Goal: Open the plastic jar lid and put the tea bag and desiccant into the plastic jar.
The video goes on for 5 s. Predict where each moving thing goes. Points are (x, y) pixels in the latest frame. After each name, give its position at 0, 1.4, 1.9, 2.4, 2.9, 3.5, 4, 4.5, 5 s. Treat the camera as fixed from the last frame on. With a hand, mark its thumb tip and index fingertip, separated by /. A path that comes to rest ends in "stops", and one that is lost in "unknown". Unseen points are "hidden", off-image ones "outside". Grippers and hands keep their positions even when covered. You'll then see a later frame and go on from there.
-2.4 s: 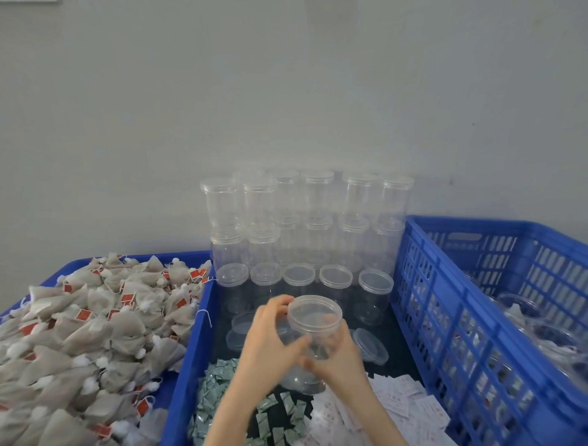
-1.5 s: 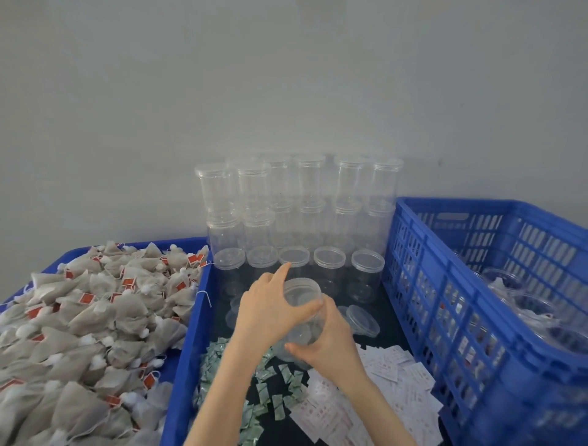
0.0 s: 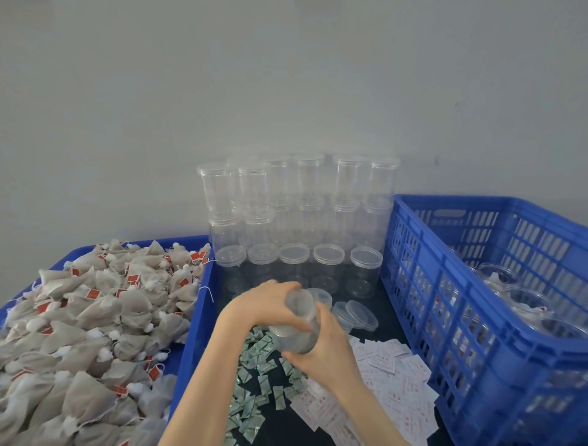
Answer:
clear plastic jar: (293, 328) (302, 326) (345, 306) (376, 301) (366, 301) (284, 310) (227, 338) (220, 345) (218, 346)
round clear plastic lid: (300, 305) (313, 303) (297, 277) (334, 285) (333, 296) (344, 298) stops
left hand: (314, 325)/(303, 285) (323, 324)/(315, 282) (319, 287)/(284, 263) (353, 288)/(322, 278) (345, 301)/(316, 286) (255, 267)/(247, 265) (181, 327)/(175, 310) (147, 328)/(151, 321) (167, 285)/(154, 279)
right hand: (279, 349)/(311, 299) (292, 348)/(325, 298) (322, 328)/(360, 293) (350, 317)/(388, 291) (341, 321)/(378, 290) (263, 340)/(293, 292) (204, 378)/(235, 317) (196, 388)/(228, 327) (195, 388)/(224, 328)

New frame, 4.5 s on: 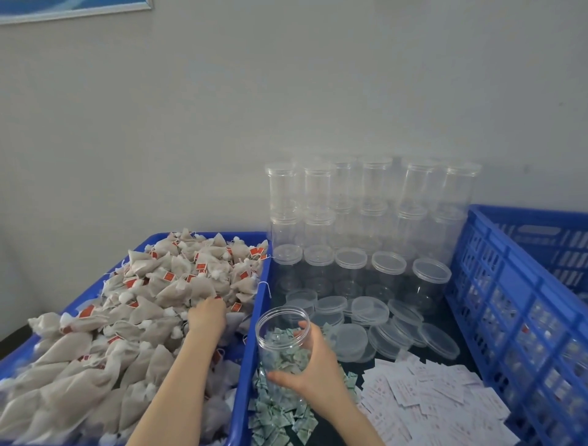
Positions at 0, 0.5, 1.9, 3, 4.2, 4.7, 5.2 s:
beige tea bag with red tag: hidden (230, 279) (295, 354) (290, 360) (295, 355) hidden hidden
beige tea bag with red tag: hidden hidden hidden (170, 290) (285, 321) (297, 355) (291, 357)
left hand: (211, 314)/(215, 308) (234, 276)/(222, 270) (280, 288)/(289, 287) (186, 305)/(186, 291) (287, 314)/(295, 309) (262, 288)/(270, 286) (206, 298)/(207, 292)
right hand: (261, 379)/(291, 325) (258, 380)/(286, 325) (264, 370)/(291, 320) (258, 378)/(284, 325) (263, 369)/(286, 322) (269, 371)/(297, 321) (263, 376)/(290, 326)

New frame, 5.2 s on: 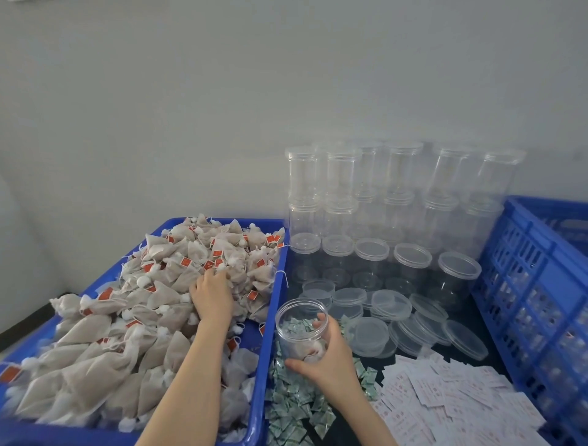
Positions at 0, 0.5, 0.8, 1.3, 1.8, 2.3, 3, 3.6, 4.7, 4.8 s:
beige tea bag with red tag: (219, 273) (233, 249) (301, 303) (314, 339) (312, 342) (314, 341) (314, 344) (309, 346) hidden hidden
beige tea bag with red tag: hidden hidden hidden (260, 270) (264, 276) (262, 269) (257, 266) (309, 312) (304, 343) (305, 343)
left hand: (223, 284)/(224, 279) (244, 247)/(239, 237) (307, 292)/(303, 288) (299, 308)/(311, 312) (258, 294)/(259, 291) (264, 288)/(261, 258) (252, 276)/(258, 263) (306, 316)/(313, 296) (211, 294)/(216, 285) (209, 292)/(216, 285)
right hand: (281, 368)/(309, 318) (281, 365)/(310, 314) (282, 359)/(312, 306) (284, 359)/(317, 308) (284, 360)/(317, 307) (287, 360)/(315, 308) (287, 364)/(315, 311) (283, 364)/(309, 309) stops

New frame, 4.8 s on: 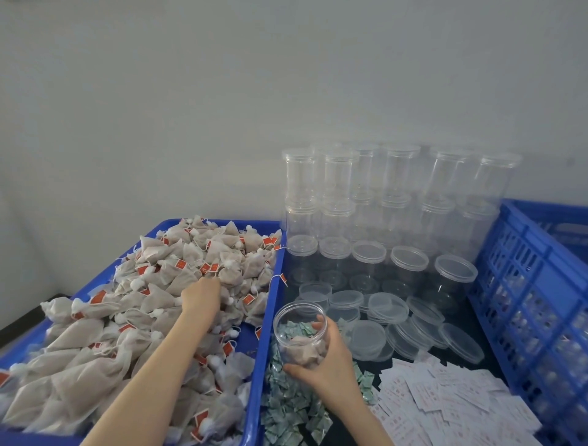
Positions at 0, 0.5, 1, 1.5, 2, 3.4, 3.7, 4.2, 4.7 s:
clear plastic jar: (300, 335) (302, 335) (306, 335) (318, 336) (326, 346) (382, 344) (382, 346) (393, 354) (429, 351)
beige tea bag with red tag: (221, 293) (243, 252) (294, 279) (320, 327) (333, 350) (404, 348) (403, 351) (415, 356) (455, 357)
small green desiccant packet: hidden hidden hidden hidden hidden (340, 363) (341, 335) hidden hidden
left hand: (205, 295)/(212, 288) (243, 249)/(236, 252) (294, 277)/(291, 282) (314, 315)/(324, 306) (325, 327)/(327, 337) (326, 386)/(324, 366) (342, 338)/(331, 327) (386, 340)/(388, 342) (394, 291)/(405, 295)
right hand: (279, 372)/(306, 317) (280, 370)/(309, 319) (284, 373)/(312, 317) (293, 368)/(322, 317) (299, 373)/(325, 321) (357, 372)/(386, 330) (357, 379)/(390, 329) (365, 383)/(400, 329) (399, 382)/(437, 336)

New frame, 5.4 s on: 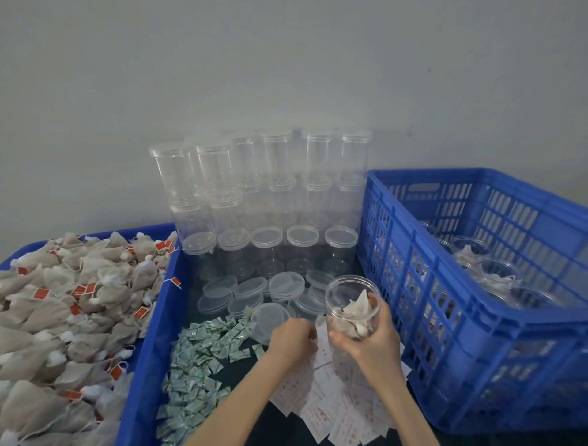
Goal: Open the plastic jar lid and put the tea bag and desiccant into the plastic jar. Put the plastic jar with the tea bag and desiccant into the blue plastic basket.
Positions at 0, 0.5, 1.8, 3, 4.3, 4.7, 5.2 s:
clear plastic jar: (352, 308) (353, 310) (338, 317) (353, 196) (463, 203) (447, 223) hidden
beige tea bag with red tag: (358, 306) (359, 308) (345, 314) hidden hidden hidden hidden
white paper slip with red print: (317, 342) (315, 336) (328, 323) (347, 185) (457, 203) (444, 230) hidden
left hand: (311, 340)/(313, 335) (311, 328)/(309, 330) (333, 301)/(325, 311) (353, 200)/(322, 158) (333, 294)/(344, 284) (318, 282)/(332, 276) (320, 246)/(331, 238)
right hand: (326, 336)/(359, 293) (327, 339)/(361, 296) (312, 350)/(340, 301) (326, 162)/(355, 146) (449, 188)/(490, 180) (440, 216)/(458, 203) unknown

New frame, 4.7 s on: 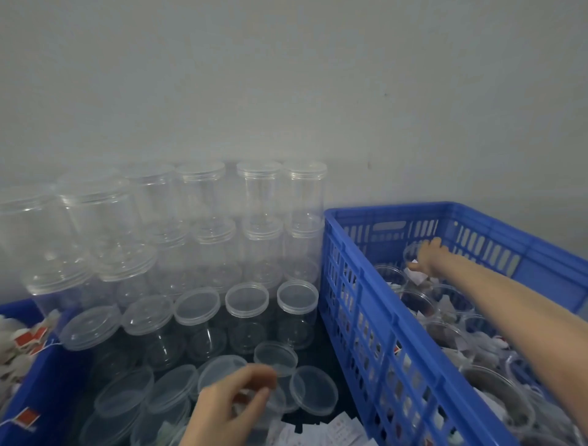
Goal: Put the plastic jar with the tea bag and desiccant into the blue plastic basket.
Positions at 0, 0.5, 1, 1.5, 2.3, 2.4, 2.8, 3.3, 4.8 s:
clear plastic jar with lid: (107, 225) (107, 225) (107, 225) (107, 225) (107, 225) (107, 225) (106, 222) (104, 245) (190, 395)
left hand: (264, 394)/(283, 390) (265, 337)/(280, 327) (246, 331)/(261, 320) (179, 336)/(193, 325) (96, 350)/(107, 337) (98, 353)/(109, 341) (105, 355)/(115, 343) (39, 307)/outside (227, 382)/(170, 318)

